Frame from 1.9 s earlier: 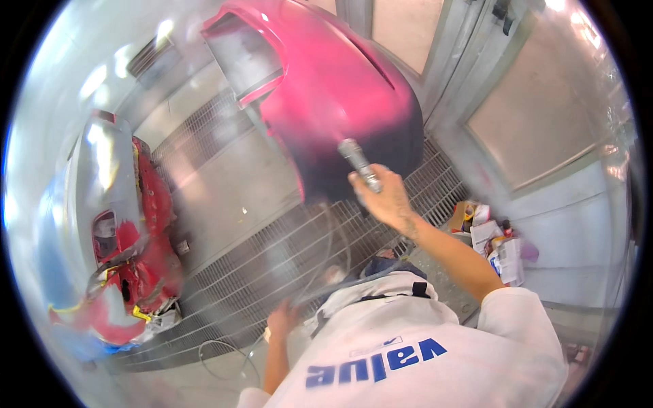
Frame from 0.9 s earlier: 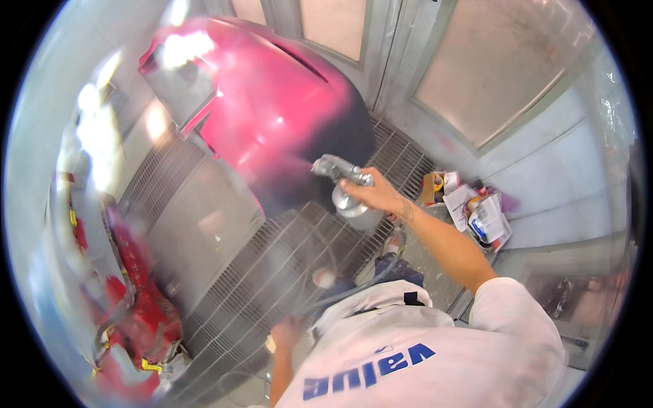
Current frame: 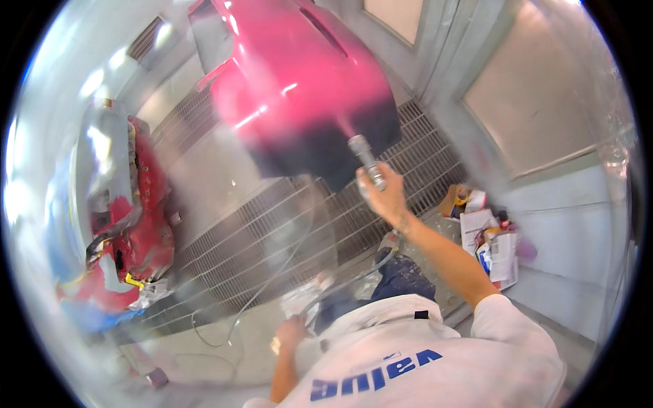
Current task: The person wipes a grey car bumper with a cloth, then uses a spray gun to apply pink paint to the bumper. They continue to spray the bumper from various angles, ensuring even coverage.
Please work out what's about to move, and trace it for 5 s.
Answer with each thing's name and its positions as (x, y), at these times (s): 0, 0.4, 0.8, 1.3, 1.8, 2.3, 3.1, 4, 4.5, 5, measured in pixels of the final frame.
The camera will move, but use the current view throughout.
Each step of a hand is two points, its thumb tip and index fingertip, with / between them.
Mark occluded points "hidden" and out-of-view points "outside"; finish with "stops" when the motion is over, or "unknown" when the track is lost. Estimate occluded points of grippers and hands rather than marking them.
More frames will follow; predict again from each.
silver spray gun: (366, 163) (298, 211) (390, 180) (301, 224) (361, 184) (400, 142) (296, 207) (335, 192) (349, 204) (357, 216)
grey air hose: (342, 286) (318, 309) (334, 293) (310, 299) (342, 288) (353, 265) (324, 292) (328, 281) (342, 289) (348, 265)
pale yellow cloth: (276, 346) (264, 359) (269, 323) (254, 344) (280, 323) (296, 304) (275, 339) (287, 324) (292, 318) (294, 277)
left hand: (306, 318)/(298, 325) (293, 335)/(286, 340) (305, 314)/(295, 317) (283, 328)/(277, 329) (316, 314)/(305, 317) (333, 292)/(321, 296) (310, 322)/(301, 327) (317, 311)/(309, 316) (327, 308)/(316, 311) (326, 269)/(316, 272)
right hand: (359, 171)/(365, 177) (291, 211)/(298, 213) (394, 173)/(395, 187) (295, 236)/(304, 229) (357, 187)/(359, 191) (403, 137)/(408, 154) (295, 217)/(300, 214) (329, 202)/(337, 198) (348, 206)/(354, 208) (355, 223)/(358, 218)

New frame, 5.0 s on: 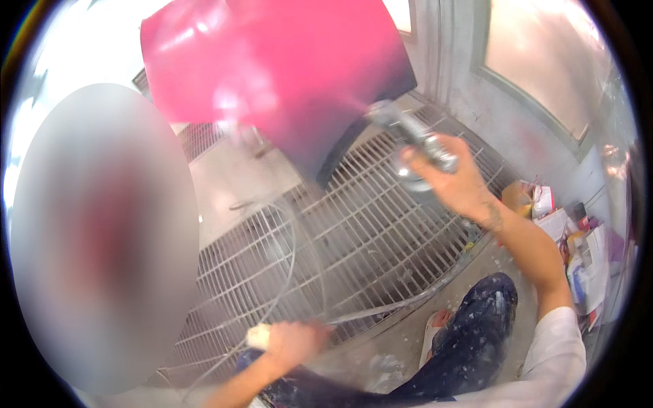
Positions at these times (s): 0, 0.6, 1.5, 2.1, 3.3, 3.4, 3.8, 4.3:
silver spray gun: (412, 141) (437, 119) (422, 173) (470, 141) (424, 161) (434, 152) (459, 141) (380, 252)
grey air hose: (388, 307) (425, 299) (421, 303) (417, 265) (413, 269) (420, 262) (427, 250) (367, 343)
pale yellow cloth: (259, 336) (282, 343) (289, 350) (276, 344) (305, 348) (311, 344) (289, 352) (227, 345)
left hand: (332, 331)/(309, 336) (357, 341)/(331, 344) (350, 359)/(336, 360) (337, 337)/(318, 340) (349, 344)/(332, 347) (353, 341)/(337, 344) (339, 344)/(320, 353) (290, 357)/(273, 353)
right hand: (411, 152)/(414, 161) (442, 92)/(457, 119) (423, 170)/(423, 181) (474, 133)/(466, 146) (427, 176)/(420, 171) (437, 163)/(426, 161) (464, 138)/(455, 152) (379, 268)/(389, 258)

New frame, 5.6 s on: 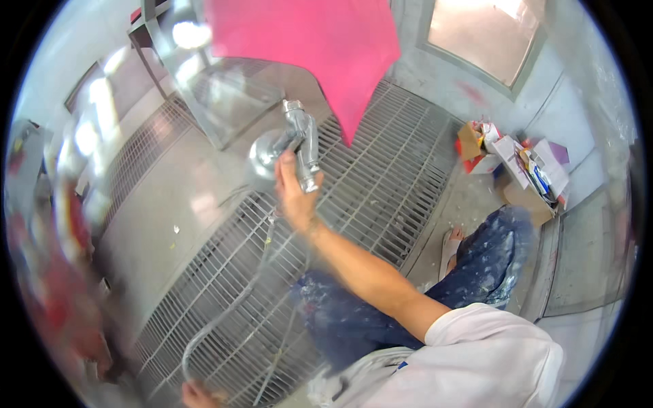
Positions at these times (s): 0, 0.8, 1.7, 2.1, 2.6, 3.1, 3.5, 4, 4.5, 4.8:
silver spray gun: (289, 145) (286, 156) (240, 147) (308, 197) (245, 171) (332, 103) (420, 54) outside outside (427, 37)
grey air hose: (225, 311) (202, 334) (203, 317) (218, 318) (211, 340) (300, 338) (452, 288) (555, 162) (513, 55) (516, 78)
pale yellow cloth: (219, 397) outside (259, 394) (261, 402) hidden hidden hidden hidden hidden hidden
left hand: (187, 389)/(197, 394) outside (230, 382)/(241, 391) (233, 390)/(245, 398) outside outside outside (467, 402)/outside (536, 213)/(529, 251) (566, 179)/(573, 217)
right hand: (287, 156)/(283, 166) (281, 148)/(279, 157) (217, 154)/(234, 149) (306, 181)/(306, 186) (230, 177)/(238, 179) (317, 96)/(316, 128) (433, 48)/(431, 80) outside outside (407, 30)/(422, 35)

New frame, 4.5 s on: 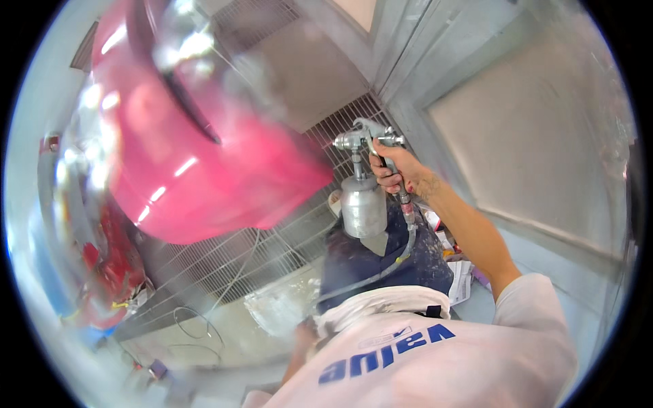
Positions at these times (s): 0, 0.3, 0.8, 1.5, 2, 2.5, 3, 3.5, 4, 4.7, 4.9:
silver spray gun: (361, 171) (370, 179) (364, 171) (294, 85) (272, 182) (185, 46) (189, 149) (148, 1) (150, 36) (165, 44) (167, 7)
grey air hose: (367, 280) (383, 273) (422, 274) (409, 205) (403, 185) (363, 188) (372, 153) (303, 37) (288, 119) (297, 49) (269, 30)
pale yellow cloth: hidden hidden hidden (393, 305) (389, 294) (383, 272) (375, 246) (366, 217) (363, 216) (359, 215) (327, 177)
left hand: (316, 319)/(311, 323) (337, 328)/(333, 336) (420, 315)/(416, 318) (407, 269)/(398, 264) (395, 255)/(388, 256) (401, 251)/(402, 255) (380, 234)/(379, 241) (361, 165)/(355, 171) (344, 200)/(345, 208) (349, 171)/(347, 179) (323, 128)/(323, 140)
right hand: (376, 139)/(380, 165) (364, 155)/(372, 170) (368, 134)/(381, 161) (279, 82)/(317, 78) (266, 192)/(285, 179) (162, 14)/(188, 26) (183, 163)/(195, 166) (131, 0)/outside (140, 42)/(161, 35) (155, 48)/(170, 41) (155, 4)/outside

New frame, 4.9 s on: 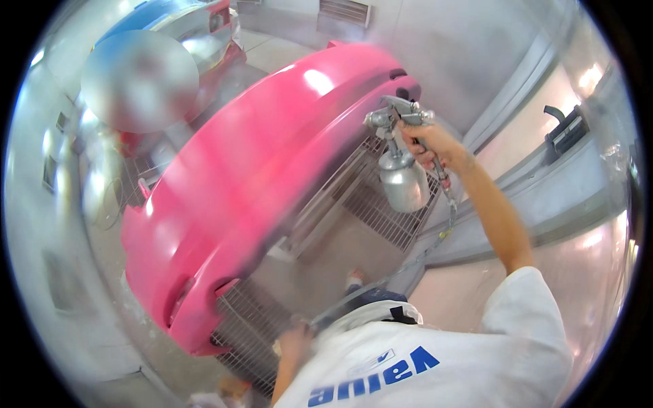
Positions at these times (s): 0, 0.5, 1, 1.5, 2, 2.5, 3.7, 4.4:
silver spray gun: (397, 149) (426, 106) (404, 163) (376, 220) (422, 149) (411, 187) (424, 139) (353, 258)
grey air hose: (388, 277) (408, 236) (369, 273) (378, 298) (378, 259) (379, 282) (377, 225) (330, 329)
pale yellow cloth: (278, 348) (302, 328) (296, 333) (290, 337) (285, 341) hidden hidden (280, 391)
left hand: (317, 330)/(308, 330) (346, 309)/(333, 313) (306, 326)/(299, 331) (292, 352)/(283, 354) (318, 319)/(308, 324) (301, 329)/(292, 335) (330, 297)/(321, 306) (301, 361)/(291, 362)
right hand: (399, 128)/(412, 142) (429, 83)/(435, 95) (401, 159)/(402, 167) (379, 231)/(373, 229) (429, 138)/(432, 152) (418, 185)/(420, 196) (431, 127)/(429, 138) (359, 272)/(360, 265)

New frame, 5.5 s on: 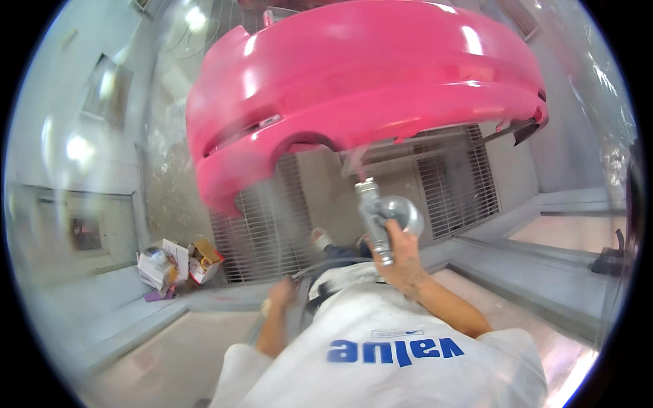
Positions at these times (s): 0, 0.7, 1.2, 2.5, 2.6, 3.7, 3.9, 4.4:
silver spray gun: (380, 217) (339, 214) (343, 220) (276, 228) (276, 229) (567, 131) (566, 136) (575, 123)
grey air hose: (326, 263) (317, 266) (327, 264) (268, 289) (269, 289) (513, 207) (506, 193) (523, 173)
pale yellow cloth: (266, 306) (274, 309) (286, 305) (294, 321) (296, 323) hidden hidden hidden
left hand: (299, 281)/(290, 283) (306, 301)/(296, 285) (315, 286)/(306, 283) (311, 291)/(308, 296) (312, 291)/(308, 297) (390, 239)/(388, 231) (399, 224)/(396, 219) (443, 190)/(434, 190)
right hand: (374, 242)/(380, 227) (341, 245)/(346, 230) (348, 251)/(349, 231) (269, 244)/(268, 235) (268, 245)/(267, 237) (571, 126)/(571, 140) (572, 128)/(572, 141) (578, 122)/(574, 133)

